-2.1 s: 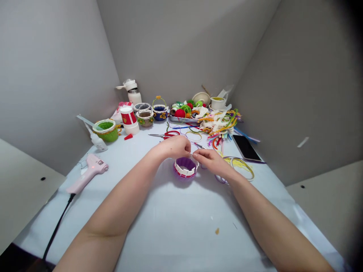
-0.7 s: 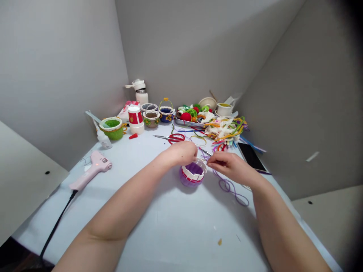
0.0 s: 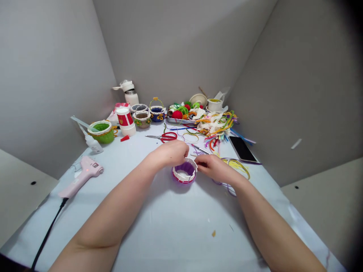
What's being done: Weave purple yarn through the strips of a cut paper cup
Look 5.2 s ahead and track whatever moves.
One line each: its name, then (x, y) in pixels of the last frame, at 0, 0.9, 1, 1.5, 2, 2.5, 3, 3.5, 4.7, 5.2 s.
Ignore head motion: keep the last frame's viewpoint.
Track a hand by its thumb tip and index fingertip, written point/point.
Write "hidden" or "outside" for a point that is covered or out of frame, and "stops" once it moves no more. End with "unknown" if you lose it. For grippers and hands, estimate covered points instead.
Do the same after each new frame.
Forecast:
cut paper cup woven with purple yarn: (184, 172) (186, 173) (187, 172) (188, 175) (188, 175) (188, 175) (191, 176) (190, 178) stops
purple yarn strand: (229, 187) (228, 188) (224, 185) (219, 182) (218, 184) (217, 183) (231, 193) (233, 196) (217, 185) (219, 189)
left hand: (182, 159)/(184, 159) (192, 162)/(192, 162) (192, 161)/(191, 162) (193, 162)/(190, 164) (191, 162)/(190, 163) (191, 162)/(190, 164) (193, 165)/(196, 164) (192, 164)/(193, 166) (198, 166)/(194, 169) (195, 167)/(198, 169)
right hand: (198, 167)/(196, 171) (199, 166)/(199, 171) (200, 166)/(200, 170) (201, 163)/(202, 167) (196, 163)/(198, 167) (207, 167)/(204, 170) (204, 172)/(204, 177) (202, 172)/(201, 176) (202, 165)/(204, 170) (199, 166)/(202, 171)

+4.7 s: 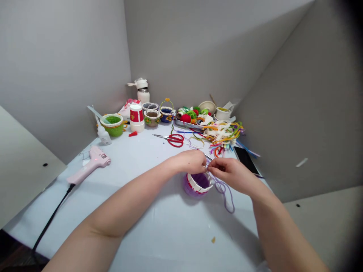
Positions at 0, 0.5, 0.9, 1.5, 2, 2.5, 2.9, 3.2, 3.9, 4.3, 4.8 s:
purple yarn strand: (223, 191) (225, 196) (225, 199) (222, 192) (225, 192) (224, 191) (224, 192) (227, 200) (230, 204) stops
left hand: (205, 171)/(201, 173) (202, 171)/(204, 174) (199, 171)/(199, 174) (205, 169)/(200, 170) (203, 168)/(201, 168) (204, 166)/(200, 168) (204, 166)/(200, 168) (203, 166)/(204, 167) (202, 167)/(203, 168) (203, 167)/(205, 169) (210, 169)/(209, 171)
right hand: (210, 170)/(210, 175) (207, 170)/(209, 176) (206, 170)/(210, 175) (213, 175)/(213, 181) (217, 171)/(214, 173) (217, 171)/(214, 173) (219, 174)/(215, 176) (214, 177)/(211, 182) (210, 175)/(207, 179) stops

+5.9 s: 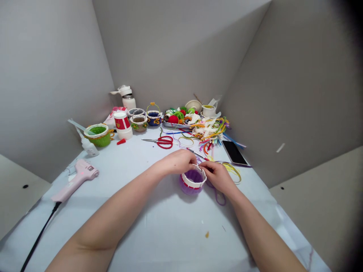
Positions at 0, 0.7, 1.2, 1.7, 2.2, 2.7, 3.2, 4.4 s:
cut paper cup woven with purple yarn: (193, 180) (187, 177) (184, 178) (185, 177) (187, 175) (187, 174) (188, 174) (188, 179)
purple yarn strand: (218, 195) (212, 186) (211, 188) (212, 187) (212, 185) (213, 185) (215, 187) (219, 197)
left hand: (196, 168)/(193, 169) (190, 162)/(188, 164) (185, 161)/(185, 164) (188, 162)/(186, 164) (189, 162)/(188, 162) (190, 161)/(188, 163) (190, 161)/(187, 164) (188, 165)/(182, 167)
right hand: (200, 167)/(197, 169) (194, 161)/(199, 167) (190, 163)/(192, 166) unknown

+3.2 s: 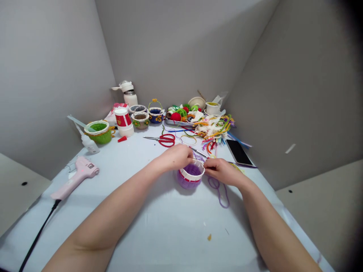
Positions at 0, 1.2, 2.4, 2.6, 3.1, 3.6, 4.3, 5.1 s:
cut paper cup woven with purple yarn: (191, 175) (190, 179) (189, 179) (189, 177) (189, 177) (189, 179) (191, 181) (190, 182)
purple yarn strand: (218, 188) (223, 199) (224, 201) (224, 201) (225, 200) (224, 200) (219, 189) (217, 192)
left hand: (193, 161)/(190, 164) (191, 165)/(185, 167) (187, 204)/(179, 162) (184, 190)/(178, 160) (194, 168)/(196, 168) (189, 168)/(195, 167) (197, 166)/(195, 169) (193, 165)/(193, 169)
right hand: (203, 169)/(201, 173) (201, 174)/(199, 179) (197, 174)/(194, 178) (198, 174)/(196, 179) (198, 171)/(195, 175) (197, 171)/(195, 176) (207, 169)/(205, 173) (198, 169)/(198, 173)

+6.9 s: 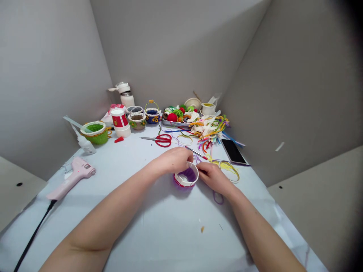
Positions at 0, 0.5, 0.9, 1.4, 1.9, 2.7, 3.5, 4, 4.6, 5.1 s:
cut paper cup woven with purple yarn: (186, 176) (187, 178) (187, 180) (185, 178) (185, 175) (188, 175) (191, 177) (190, 179) (192, 180) (191, 183)
purple yarn strand: (217, 196) (213, 187) (210, 185) (209, 185) (210, 184) (211, 186) (215, 192) (215, 193) (212, 187) (211, 189)
left hand: (187, 165)/(191, 164) (192, 164)/(189, 166) (190, 163)/(187, 166) (189, 162)/(185, 165) (187, 161)/(183, 163) (191, 162)/(190, 164) (185, 164)/(186, 167) (195, 167)/(193, 170) (194, 165)/(190, 169) (192, 165)/(190, 168)
right hand: (195, 170)/(194, 175) (199, 166)/(197, 169) (193, 161)/(197, 167) (196, 165)/(193, 168) (198, 161)/(197, 165) (201, 165)/(199, 168) (196, 169)/(194, 173) (193, 168)/(193, 173) (198, 163)/(201, 168) (195, 170)/(193, 175)

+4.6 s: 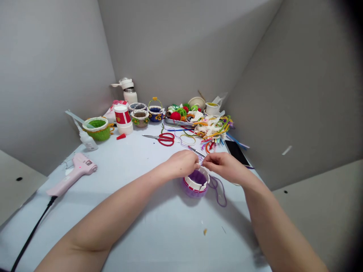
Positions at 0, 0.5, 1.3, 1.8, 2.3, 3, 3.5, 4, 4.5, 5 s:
cut paper cup woven with purple yarn: (196, 181) (195, 184) (193, 175) (193, 177) (188, 173) (188, 174) (188, 176) (189, 174) (183, 172) (182, 172)
purple yarn strand: (217, 189) (217, 192) (218, 191) (221, 197) (219, 191) (215, 187) (214, 188) (215, 186) (219, 194) (218, 193)
left hand: (198, 166)/(194, 170) (196, 165)/(194, 168) (195, 163)/(191, 165) (192, 165)/(191, 167) (190, 160)/(188, 163) (188, 160)/(186, 162) (191, 161)/(187, 162) (190, 161)/(186, 164) (180, 159)/(180, 159) (189, 162)/(188, 163)
right hand: (203, 164)/(205, 169) (201, 171)/(198, 176) (202, 168)/(200, 172) (195, 167)/(192, 169) (198, 164)/(195, 167) (192, 158)/(198, 162) (197, 162)/(196, 165) (203, 166)/(201, 169) (194, 163)/(192, 166) (190, 162)/(187, 165)

